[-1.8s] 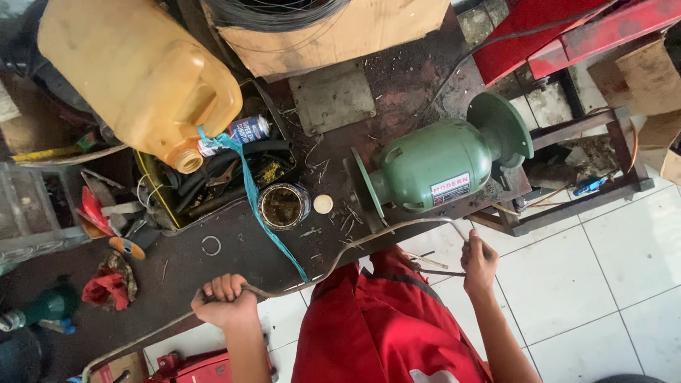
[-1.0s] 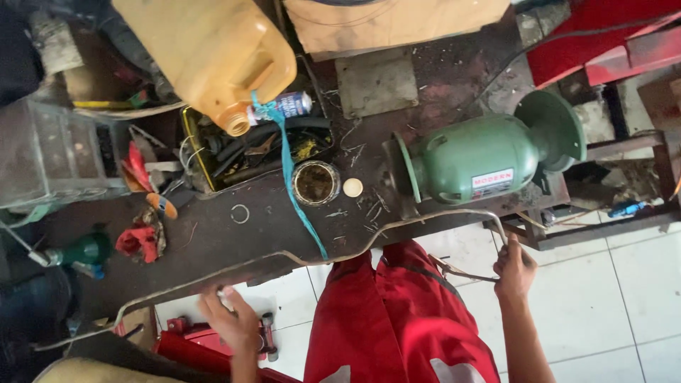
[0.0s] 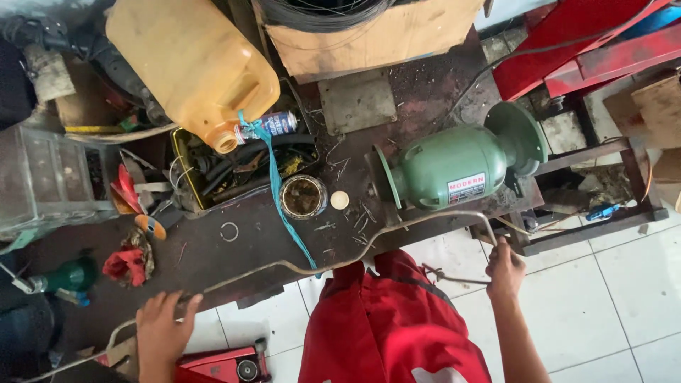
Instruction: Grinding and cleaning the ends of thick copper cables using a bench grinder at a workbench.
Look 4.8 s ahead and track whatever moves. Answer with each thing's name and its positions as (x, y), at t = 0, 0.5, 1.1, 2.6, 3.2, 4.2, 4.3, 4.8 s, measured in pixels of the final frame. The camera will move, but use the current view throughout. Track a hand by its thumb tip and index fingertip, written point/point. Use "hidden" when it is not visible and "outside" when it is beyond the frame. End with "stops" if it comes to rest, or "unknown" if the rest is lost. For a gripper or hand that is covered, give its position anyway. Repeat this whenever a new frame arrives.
left hand: (202, 301)/(182, 299) (326, 273)/(318, 257) (329, 264)/(324, 255) (326, 252)/(320, 245) (325, 253)/(318, 246) (325, 265)/(319, 257) (323, 264)/(316, 258) (319, 266)/(309, 264)
right hand: (503, 241)/(494, 254) (508, 245)/(499, 257) (522, 256)/(513, 272) (560, 283)/(557, 277) (557, 279)/(562, 279) (511, 281)/(516, 270) (511, 282)/(514, 273) (509, 286)/(514, 276)

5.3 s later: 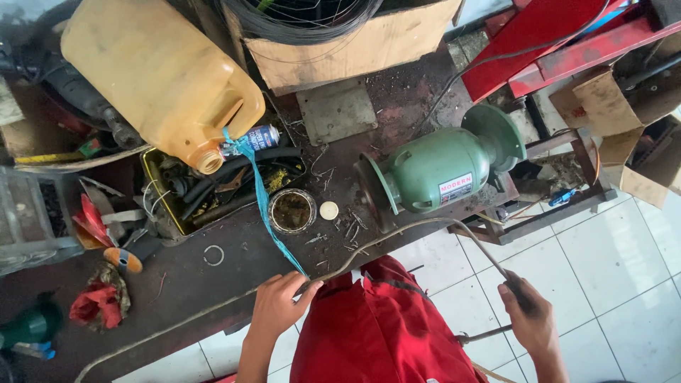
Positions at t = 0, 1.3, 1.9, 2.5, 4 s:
long bent metal pipe with braided cable end: (360, 250) (340, 260) (347, 255) (348, 254) (343, 265)
left hand: (318, 285)/(302, 288) (295, 296)/(281, 303) (303, 284)/(287, 292) (292, 272)/(282, 281) (275, 273)/(271, 284)
right hand: (502, 288)/(504, 277) (482, 300)/(486, 287) (510, 289)/(503, 284) (543, 283)/(519, 281) (406, 115)/(433, 140)

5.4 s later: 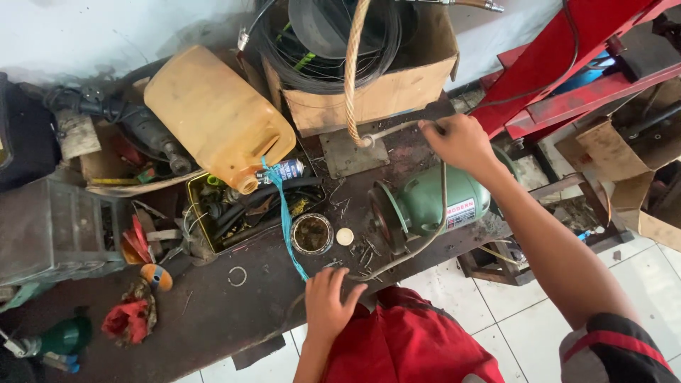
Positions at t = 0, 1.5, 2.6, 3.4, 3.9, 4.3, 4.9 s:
long bent metal pipe with braided cable end: (381, 270) (378, 254) (374, 255) (372, 259) (372, 261) (373, 258) (383, 253)
left hand: (357, 281)/(341, 272) (353, 270)/(331, 270) (349, 273)/(327, 274) (348, 277)/(325, 277) (348, 280)/(324, 278) (352, 275)/(328, 272) (367, 266)/(343, 265)
right hand: (422, 124)/(441, 142) (414, 156)/(416, 131) (408, 157)/(411, 151) (406, 162)/(407, 147) (407, 166)/(415, 166) (420, 163)/(424, 135) (435, 150)/(440, 122)

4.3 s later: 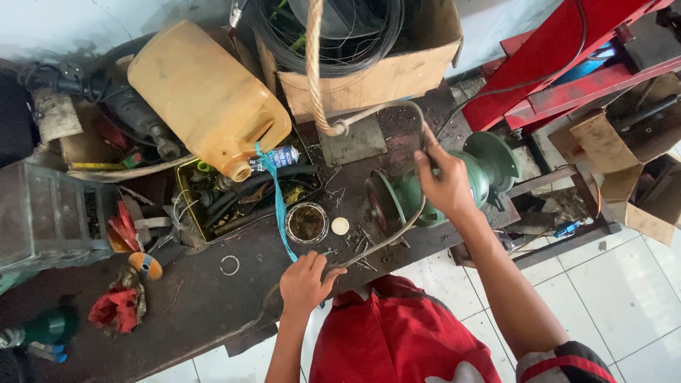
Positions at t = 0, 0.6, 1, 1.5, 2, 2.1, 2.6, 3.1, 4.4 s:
long bent metal pipe with braided cable end: (368, 252) (378, 247) (376, 239) (379, 245) (380, 249) (378, 252) (370, 257) (367, 262) (331, 240)
left hand: (346, 268)/(321, 266) (361, 259)/(336, 259) (358, 252)/(337, 255) (364, 256)/(340, 256) (369, 260)/(342, 258) (369, 261)/(343, 259) (364, 263)/(341, 267) (353, 274)/(335, 287) (286, 271)/(277, 282)
right hand: (418, 154)/(422, 125) (434, 141)/(440, 112) (419, 134)/(419, 110) (431, 141)/(435, 113) (474, 173)/(479, 150) (486, 188)/(481, 180) (549, 264)/(501, 254) (503, 312)/(493, 302) unknown

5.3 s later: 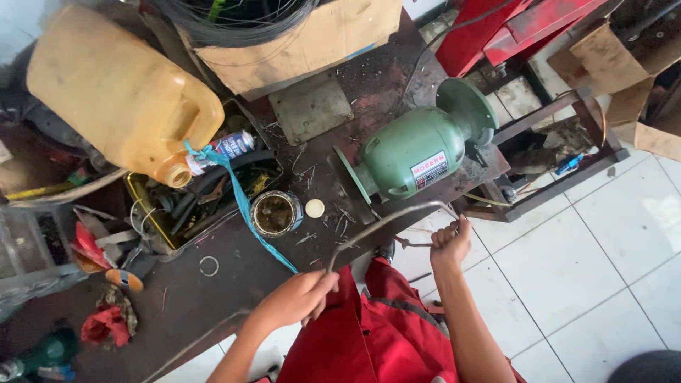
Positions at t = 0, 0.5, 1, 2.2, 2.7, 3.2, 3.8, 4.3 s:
long bent metal pipe with braided cable end: (340, 249) (332, 247) (326, 248) (342, 244) (355, 235) (363, 232) (382, 271) (408, 259)
left hand: (327, 279)/(321, 301) (326, 266)/(318, 291) (316, 269)/(310, 295) (337, 262)/(326, 287) (351, 251)/(341, 276) (360, 251)/(349, 272) (380, 306)/(367, 310) (396, 297)/(406, 260)
right hand: (463, 218)/(456, 230) (455, 218)/(448, 229) (449, 222)/(442, 234) (465, 232)/(458, 242) (477, 232)/(470, 243) (489, 235)/(481, 247) (498, 239)/(487, 253) (501, 250)/(491, 262)

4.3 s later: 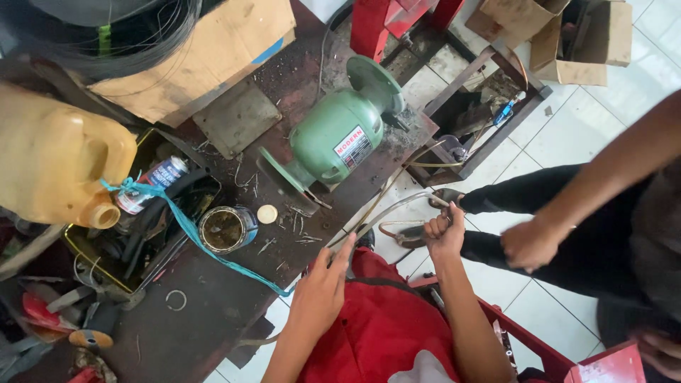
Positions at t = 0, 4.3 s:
right hand: (453, 203)/(447, 217) (524, 332)/(549, 320)

